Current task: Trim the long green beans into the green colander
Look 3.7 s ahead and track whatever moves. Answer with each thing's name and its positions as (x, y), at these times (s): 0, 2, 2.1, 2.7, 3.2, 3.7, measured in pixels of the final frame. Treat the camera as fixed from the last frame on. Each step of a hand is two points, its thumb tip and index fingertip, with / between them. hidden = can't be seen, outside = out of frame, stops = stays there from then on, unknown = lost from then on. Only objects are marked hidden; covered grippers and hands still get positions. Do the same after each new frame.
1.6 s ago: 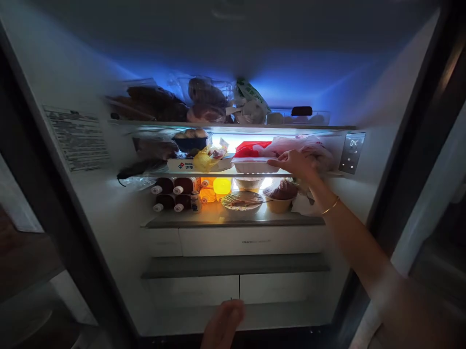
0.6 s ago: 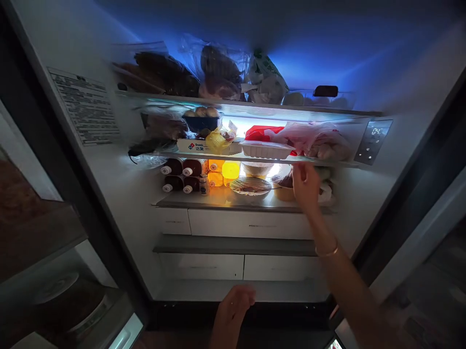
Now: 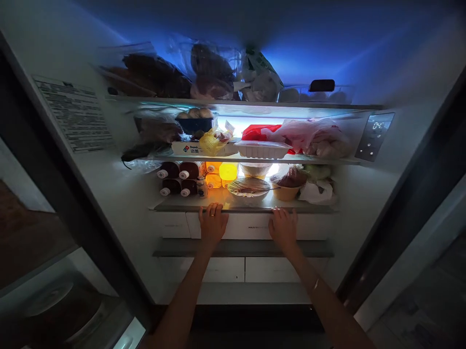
blue tray of white mushrooms: (195, 123) hidden (186, 123) (181, 122) (192, 122) (200, 126)

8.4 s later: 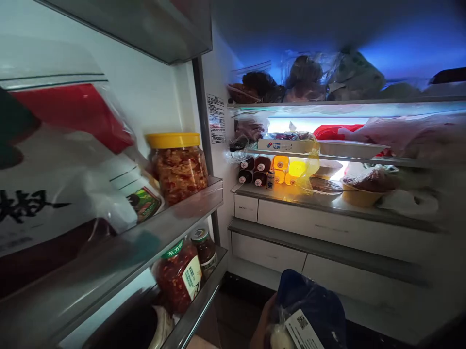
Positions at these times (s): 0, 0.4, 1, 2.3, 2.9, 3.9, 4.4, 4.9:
blue tray of white mushrooms: hidden (278, 329) outside hidden hidden (18, 245) (77, 214) hidden

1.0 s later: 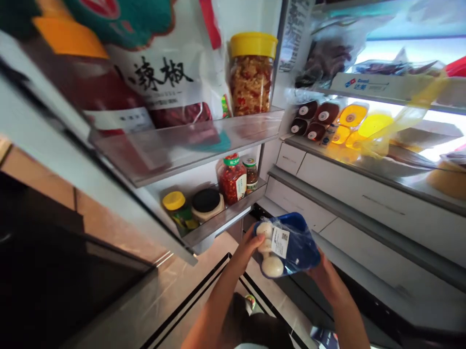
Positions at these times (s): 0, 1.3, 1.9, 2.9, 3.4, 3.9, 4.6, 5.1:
blue tray of white mushrooms: (285, 245) outside (20, 191) (147, 139) (168, 130) hidden hidden hidden
left hand: (266, 237)/(268, 228) outside (47, 207)/(55, 223) (140, 162)/(145, 168) (153, 153)/(158, 160) (93, 237)/(99, 247) (201, 329)/(216, 327) (271, 293)/(276, 289)
right hand: (319, 252)/(302, 240) (53, 287)/(62, 287) (98, 193)/(99, 198) unknown

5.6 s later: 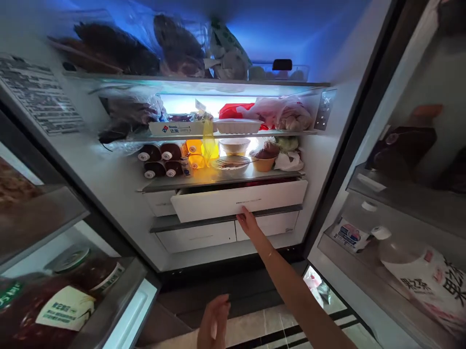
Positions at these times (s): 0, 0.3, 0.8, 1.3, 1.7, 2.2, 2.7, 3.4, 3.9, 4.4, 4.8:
wide white fridge drawer: (242, 202) (243, 206) (240, 218) (239, 214) (238, 226) (233, 222) (233, 227) stops
red plastic bag of produce: hidden (265, 185) (265, 185) (265, 185) (265, 185) (261, 187) (265, 193) (263, 192) (268, 195) stops
left hand: (226, 295)/(227, 289) (226, 221)/(221, 211) (228, 207)/(219, 205) (228, 204)/(219, 203) (228, 216)/(219, 215) (230, 217)/(220, 214) (227, 218)/(218, 217) stops
right hand: (243, 206)/(243, 207) (248, 212)/(245, 211) (249, 220)/(246, 222) (249, 218)/(246, 219) (253, 229)/(249, 232) (271, 194)/(268, 179) (272, 204)/(270, 195) (273, 202)/(267, 190) (283, 201)/(277, 190) (273, 186)/(279, 184) (282, 184)/(287, 193)

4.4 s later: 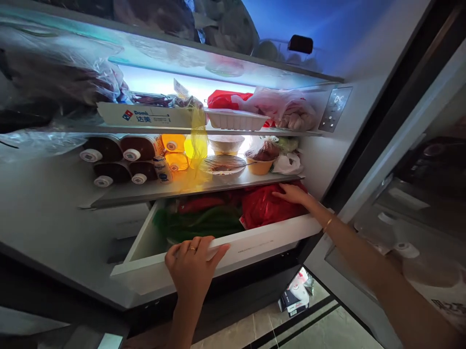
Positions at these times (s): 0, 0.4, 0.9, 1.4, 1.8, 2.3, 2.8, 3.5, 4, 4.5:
wide white fridge drawer: (232, 252) (232, 254) (230, 253) (230, 251) (223, 259) (227, 246) stops
red plastic bag of produce: (269, 206) (273, 206) (275, 201) (282, 148) (321, 328) outside (243, 347) (245, 334) (255, 328) (244, 337)
left hand: (225, 243)/(213, 240) (225, 244)/(213, 241) (226, 244)/(212, 240) (225, 244)/(213, 240) (216, 262)/(217, 246) (280, 344)/(276, 324) (255, 314)/(262, 327) (249, 305)/(250, 309) (251, 329)/(240, 317) (209, 331)/(204, 333)
right hand: (274, 193)/(279, 190) (291, 194)/(296, 204) (274, 194)/(279, 175) (293, 124)/(305, 102) (355, 294)/(381, 269) outside/(284, 326) outside/(273, 329) (267, 315)/(261, 305) (273, 296)/(266, 288) (290, 285)/(283, 281)

